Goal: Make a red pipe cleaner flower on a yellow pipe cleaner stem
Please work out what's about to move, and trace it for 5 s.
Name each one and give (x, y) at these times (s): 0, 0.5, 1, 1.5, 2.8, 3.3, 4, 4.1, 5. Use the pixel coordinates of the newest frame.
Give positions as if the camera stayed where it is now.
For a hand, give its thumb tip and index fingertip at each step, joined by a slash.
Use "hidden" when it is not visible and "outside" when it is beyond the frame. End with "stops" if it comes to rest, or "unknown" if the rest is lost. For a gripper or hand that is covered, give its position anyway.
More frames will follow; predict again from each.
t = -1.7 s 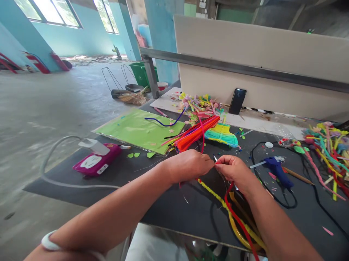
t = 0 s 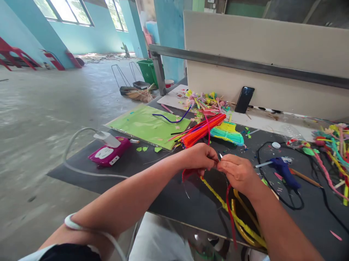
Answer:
red pipe cleaner flower with yellow stem: (216, 195) (218, 190) (224, 172) (217, 175) (224, 169) (225, 168) (217, 165) (217, 165) (215, 175)
red pipe cleaner: (228, 201) (227, 186) (230, 179) (224, 182) (229, 174) (232, 178) (236, 157) (236, 149) (238, 151)
left hand: (214, 167)/(218, 168) (218, 162)/(216, 162) (215, 137)/(216, 142) (217, 140)/(219, 142) (218, 150)/(222, 146) (219, 150)/(227, 146) (220, 150)/(223, 145) (220, 150)/(223, 145) (219, 158)/(230, 146)
right hand: (223, 168)/(217, 171) (229, 152)/(225, 151) (234, 149)/(232, 152) (235, 149)/(233, 152) (247, 143)/(248, 148) (252, 143)/(250, 148) (275, 141)/(276, 134) (282, 143)/(289, 137) (267, 146)/(269, 146)

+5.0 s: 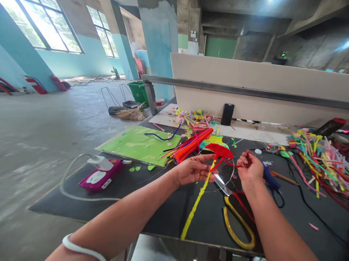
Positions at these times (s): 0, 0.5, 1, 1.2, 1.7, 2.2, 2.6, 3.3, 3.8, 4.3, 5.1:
red pipe cleaner flower with yellow stem: (205, 184) (202, 186) (199, 176) (198, 176) (198, 182) (200, 188) (202, 186) (212, 199) (214, 199) (207, 196) (202, 201)
red pipe cleaner: (224, 160) (224, 159) (216, 162) (215, 161) (213, 161) (214, 166) (217, 159) (215, 163) (221, 161) (210, 160) (207, 172)
left hand: (207, 168)/(216, 157) (208, 168)/(215, 160) (199, 151)/(202, 147) (199, 151)/(202, 148) (208, 159)/(209, 159) (211, 164)/(210, 163) (209, 157)/(210, 155) (216, 175)/(218, 173) (213, 173)/(220, 175) (208, 167)/(213, 172) (210, 180)/(210, 179)
right hand: (247, 153)/(248, 153) (237, 152)/(235, 149) unknown

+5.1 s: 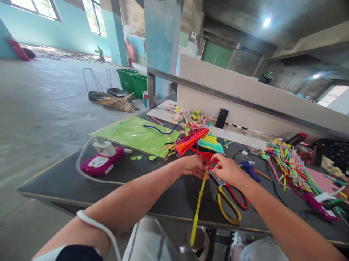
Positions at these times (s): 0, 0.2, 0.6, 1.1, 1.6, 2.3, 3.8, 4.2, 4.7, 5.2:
red pipe cleaner flower with yellow stem: (203, 186) (201, 188) (199, 193) (200, 194) (205, 187) (218, 191) (220, 193) (219, 193) (220, 195) (220, 197)
red pipe cleaner: (208, 164) (208, 168) (206, 168) (206, 169) (207, 158) (222, 163) (234, 169) (233, 169) (235, 171) (235, 172)
left hand: (211, 169)/(210, 169) (210, 172)/(209, 173) (209, 175)/(209, 176) (209, 178)/(209, 179) (211, 170)/(213, 169) (218, 165)/(223, 166) (231, 172)/(230, 173) (230, 178)/(229, 176) (231, 180)/(232, 177) (231, 182)/(230, 180)
right hand: (216, 171)/(211, 163) (217, 170)/(210, 168) (216, 161)/(208, 151) (204, 145)/(202, 149) (204, 141)/(206, 146) (233, 155)/(230, 158) (248, 157)/(243, 154) (242, 157)/(240, 156) (249, 158)/(246, 156) (246, 150)/(239, 145)

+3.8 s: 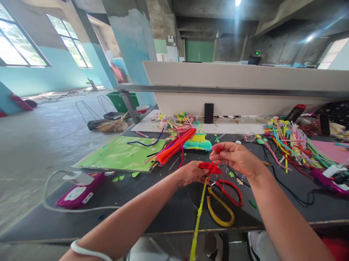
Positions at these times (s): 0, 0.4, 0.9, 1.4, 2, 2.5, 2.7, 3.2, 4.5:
red pipe cleaner flower with yellow stem: (203, 197) (202, 198) (202, 200) (203, 201) (205, 202) (202, 196) (202, 194) (202, 195) (207, 188)
red pipe cleaner: (211, 168) (212, 168) (212, 170) (212, 171) (211, 171) (203, 166) (200, 164) (205, 163) (205, 160)
left hand: (211, 171)/(214, 172) (212, 178)/(213, 175) (211, 180)/(216, 176) (212, 182)/(214, 179) (212, 182)/(216, 179) (204, 171)/(209, 167) (203, 168)/(208, 165) (204, 170)/(209, 167) (203, 166)/(208, 166)
right hand: (219, 152)/(215, 149) (215, 153)/(215, 153) (219, 153)/(218, 151) (215, 145)/(211, 141) (217, 143)/(214, 138) (217, 149)/(223, 132) (208, 168)/(209, 158) (205, 168)/(209, 165) (211, 164)/(210, 157)

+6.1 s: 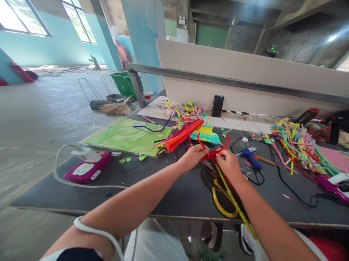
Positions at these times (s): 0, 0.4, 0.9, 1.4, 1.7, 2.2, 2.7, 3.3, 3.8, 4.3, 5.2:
red pipe cleaner flower with yellow stem: (224, 181) (214, 177) (211, 180) (213, 181) (211, 181) (211, 179) (211, 182) (209, 182) (213, 184) (212, 179) (210, 184)
red pipe cleaner: (213, 152) (217, 148) (214, 150) (217, 150) (216, 151) (219, 153) (221, 155) (219, 154) (219, 154) (218, 150) (218, 156)
left hand: (211, 150)/(210, 153) (211, 148)/(209, 146) (213, 153)/(212, 155) (216, 156)/(215, 154) (217, 156)/(217, 154) (215, 154)/(216, 151) (216, 156)/(217, 154) (215, 156)/(216, 152) (216, 157)/(218, 153) (213, 152)/(212, 149) (216, 159)/(218, 155)
right hand: (218, 155)/(218, 158) (223, 152)/(222, 157) (219, 154)/(219, 159) (221, 153)/(222, 156) (219, 154)/(219, 156) (233, 153)/(231, 154) (233, 153)/(234, 157) (229, 156)/(227, 158) (230, 154)/(229, 159) (228, 160)/(228, 170) (234, 160)/(227, 160)

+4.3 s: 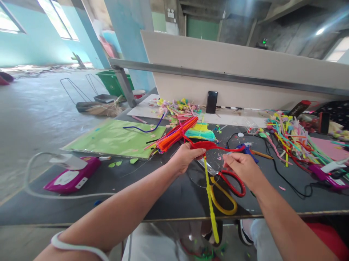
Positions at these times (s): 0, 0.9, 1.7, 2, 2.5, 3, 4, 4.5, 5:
red pipe cleaner: (213, 148) (213, 154) (213, 153) (212, 152) (210, 152) (208, 151) (207, 153) stops
left hand: (208, 150)/(207, 147) (211, 157)/(213, 153) (211, 156)/(213, 151) (211, 156)/(213, 150) (211, 156)/(214, 149) (211, 155)/(213, 149) (213, 157)/(215, 151) stops
right hand: (223, 157)/(224, 167) (229, 157)/(222, 157) (225, 155)/(222, 153) (223, 154)/(221, 152) (222, 155)/(221, 153) (222, 156)/(221, 149) (222, 149)/(220, 154) (217, 154)/(218, 156) (220, 153)/(222, 157)

